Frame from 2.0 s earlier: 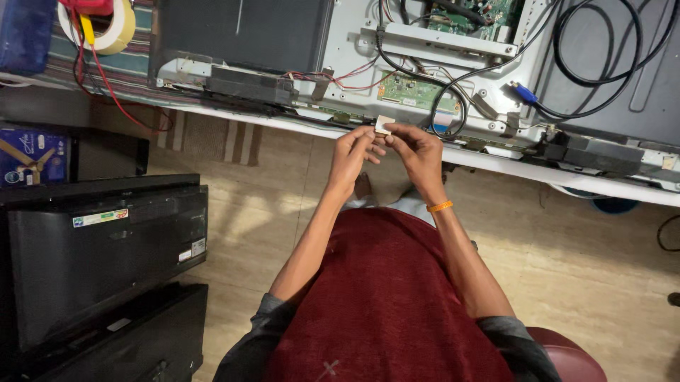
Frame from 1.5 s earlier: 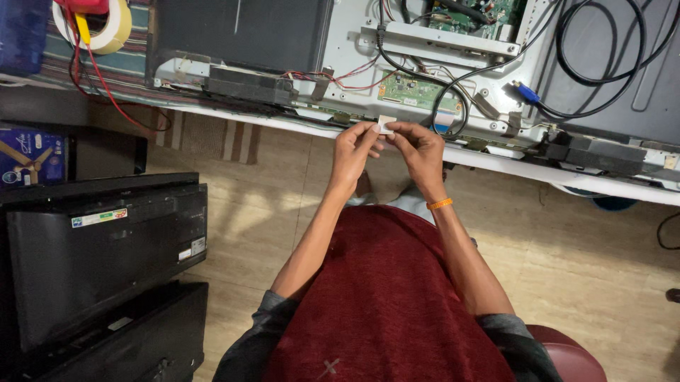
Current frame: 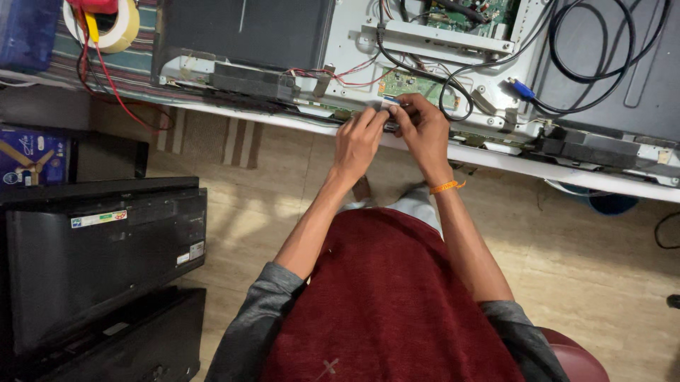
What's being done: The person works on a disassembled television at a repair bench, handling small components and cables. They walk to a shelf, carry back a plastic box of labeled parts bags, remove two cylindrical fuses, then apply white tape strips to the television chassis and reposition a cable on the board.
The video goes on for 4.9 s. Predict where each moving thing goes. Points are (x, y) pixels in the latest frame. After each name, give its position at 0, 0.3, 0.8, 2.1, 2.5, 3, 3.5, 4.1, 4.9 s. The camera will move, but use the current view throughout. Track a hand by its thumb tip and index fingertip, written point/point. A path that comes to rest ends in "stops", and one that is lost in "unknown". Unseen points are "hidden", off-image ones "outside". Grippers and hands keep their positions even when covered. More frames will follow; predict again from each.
short white ribbon cable: (385, 107) (379, 108) (372, 121) (385, 157) (359, 164) (409, 140) (409, 133) hidden hidden
black power cord: (449, 76) (449, 76) (449, 76) (449, 76) (449, 76) (441, 74) (431, 69) (446, 82) (446, 82)
left hand: (382, 124)/(385, 115) (377, 124)/(382, 112) (366, 129)/(362, 122) (378, 155)/(383, 149) (365, 158)/(363, 152) (425, 136)/(418, 120) (424, 128)/(422, 120) (430, 121)/(425, 118) (432, 122)/(426, 119)
right hand: (394, 107)/(397, 101) (388, 109)/(391, 104) (382, 114)/(387, 108) (391, 170)/(391, 164) (426, 151)/(428, 133) (446, 121)/(444, 116) (442, 121)/(442, 108) (452, 124)/(458, 118) (446, 130)/(459, 108)

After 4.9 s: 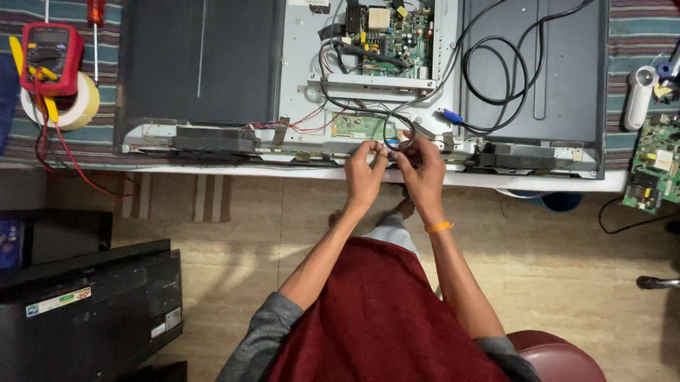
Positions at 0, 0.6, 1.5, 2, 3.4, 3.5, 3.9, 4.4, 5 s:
short white ribbon cable: hidden hidden (367, 184) (362, 199) (358, 217) (359, 218) (359, 217) (364, 214) (413, 213)
short white ribbon cable: (391, 144) (391, 150) (390, 154) (380, 196) (377, 214) (380, 218) (384, 208) (391, 206) (484, 218)
left hand: (386, 150)/(380, 147) (383, 161)/(384, 155) (378, 177)/(375, 172) (353, 184)/(370, 187) (371, 216)/(355, 174) (371, 218)/(354, 173) (373, 214)/(350, 170) (377, 212)/(362, 173) (428, 216)/(423, 181)
right hand: (398, 154)/(405, 134) (395, 151)/(405, 148) (397, 144)/(402, 141) (392, 209)/(393, 201) (376, 208)/(376, 207) (376, 207)/(378, 211) (398, 186)/(382, 202) (411, 194)/(390, 202) (446, 211)/(436, 209)

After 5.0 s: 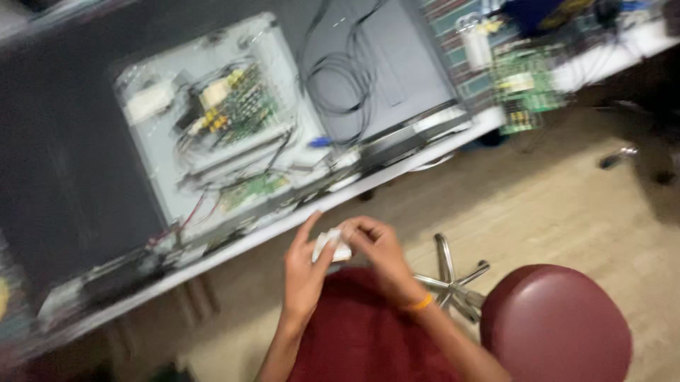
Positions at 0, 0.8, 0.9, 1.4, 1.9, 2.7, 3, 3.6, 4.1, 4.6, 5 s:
short white ribbon cable: (322, 247) (437, 230) (446, 232) (475, 233) (479, 239) (482, 232) (479, 234) (484, 238) (479, 240) (473, 242) (469, 245)
short white ribbon cable: (339, 245) (462, 239) (474, 241) (548, 211) (560, 217) (526, 219) (524, 219) (543, 226) (540, 225) (534, 224) (530, 223)
left hand: (335, 244)/(319, 213) (453, 232)/(448, 203) (464, 233)/(459, 211) (478, 221)/(482, 216) (478, 228)/(486, 223) (479, 221)/(486, 215) (475, 223)/(482, 218) (481, 226)/(488, 222) (475, 228)/(483, 222) (470, 228)/(479, 226) (467, 228)/(477, 229)
right hand: (349, 231)/(342, 232) (481, 229)/(474, 228) (493, 236)/(485, 233) (553, 218)/(547, 211) (564, 227)/(559, 217) (535, 225)/(527, 218) (540, 225)/(524, 217) (572, 231)/(545, 227) (573, 232)/(542, 225) (563, 229)/(536, 224) (559, 227)/(533, 223)

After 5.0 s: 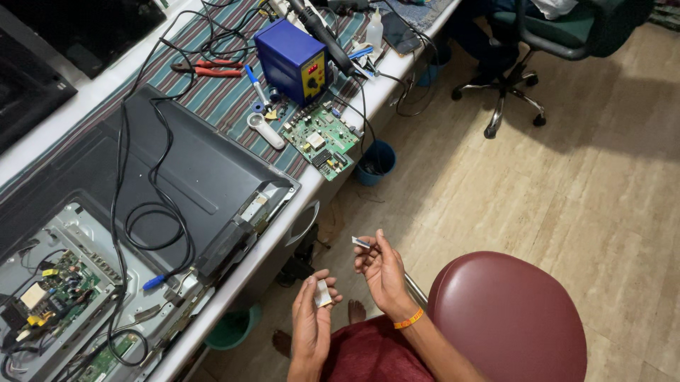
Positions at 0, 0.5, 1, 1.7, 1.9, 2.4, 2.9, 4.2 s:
short white ribbon cable: (323, 293) (316, 289) (318, 276) (312, 278) (313, 283) (315, 288) (314, 288) (318, 297)
short white ribbon cable: (361, 243) (348, 251) (341, 254) (336, 269) (340, 275) (342, 279) (342, 279) (347, 285)
left hand: (311, 279)/(325, 273) (323, 276)/(329, 271) (331, 267)/(331, 260) (327, 270)/(329, 270) (329, 274)/(329, 276) (331, 278)/(331, 276) (330, 278)/(330, 280) (336, 284)/(337, 290)
right hand: (383, 234)/(364, 242) (366, 238)/(349, 252) (343, 260)/(345, 246) (335, 266)/(328, 261) (337, 267)/(331, 263) (339, 270)/(337, 269) (349, 256)/(335, 267) (358, 253)/(340, 266)

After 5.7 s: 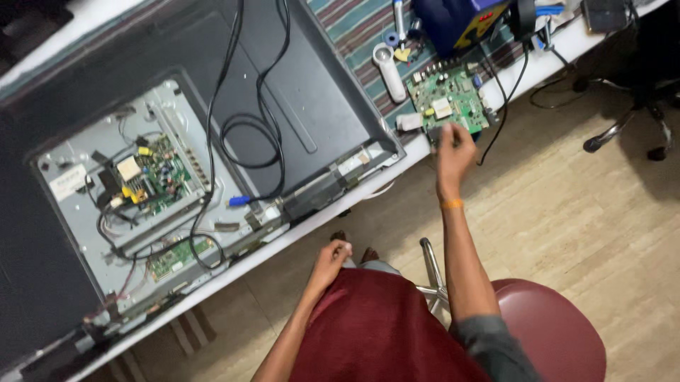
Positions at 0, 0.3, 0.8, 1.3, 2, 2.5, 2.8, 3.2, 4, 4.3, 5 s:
left hand: (351, 244)/(353, 249) (370, 260)/(370, 257) (441, 229)/(437, 226) (587, 225)/(583, 228) outside outside outside outside outside outside outside
right hand: (446, 123)/(445, 125) (440, 224)/(440, 225) (506, 228)/(505, 224) (658, 221)/(656, 219) outside outside outside outside outside outside outside

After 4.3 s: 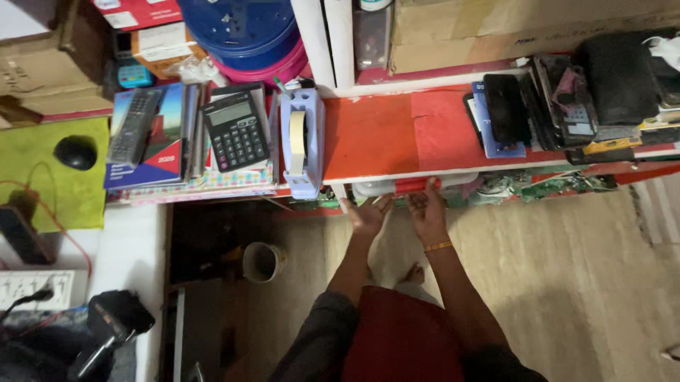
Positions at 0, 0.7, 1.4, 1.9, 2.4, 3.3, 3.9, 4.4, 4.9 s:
clear plastic box with red latches: (409, 186) (418, 202) (438, 244) (475, 268) (583, 362) outside outside outside hidden
left hand: (340, 197)/(380, 190) (357, 196)/(370, 193) (357, 196)/(374, 192) (379, 243)/(394, 231) (473, 292)/(489, 290) outside outside outside unknown
right hand: (435, 177)/(428, 185) (435, 222)/(430, 223) (471, 305)/(460, 304) (524, 329)/(514, 327) outside outside outside outside outside

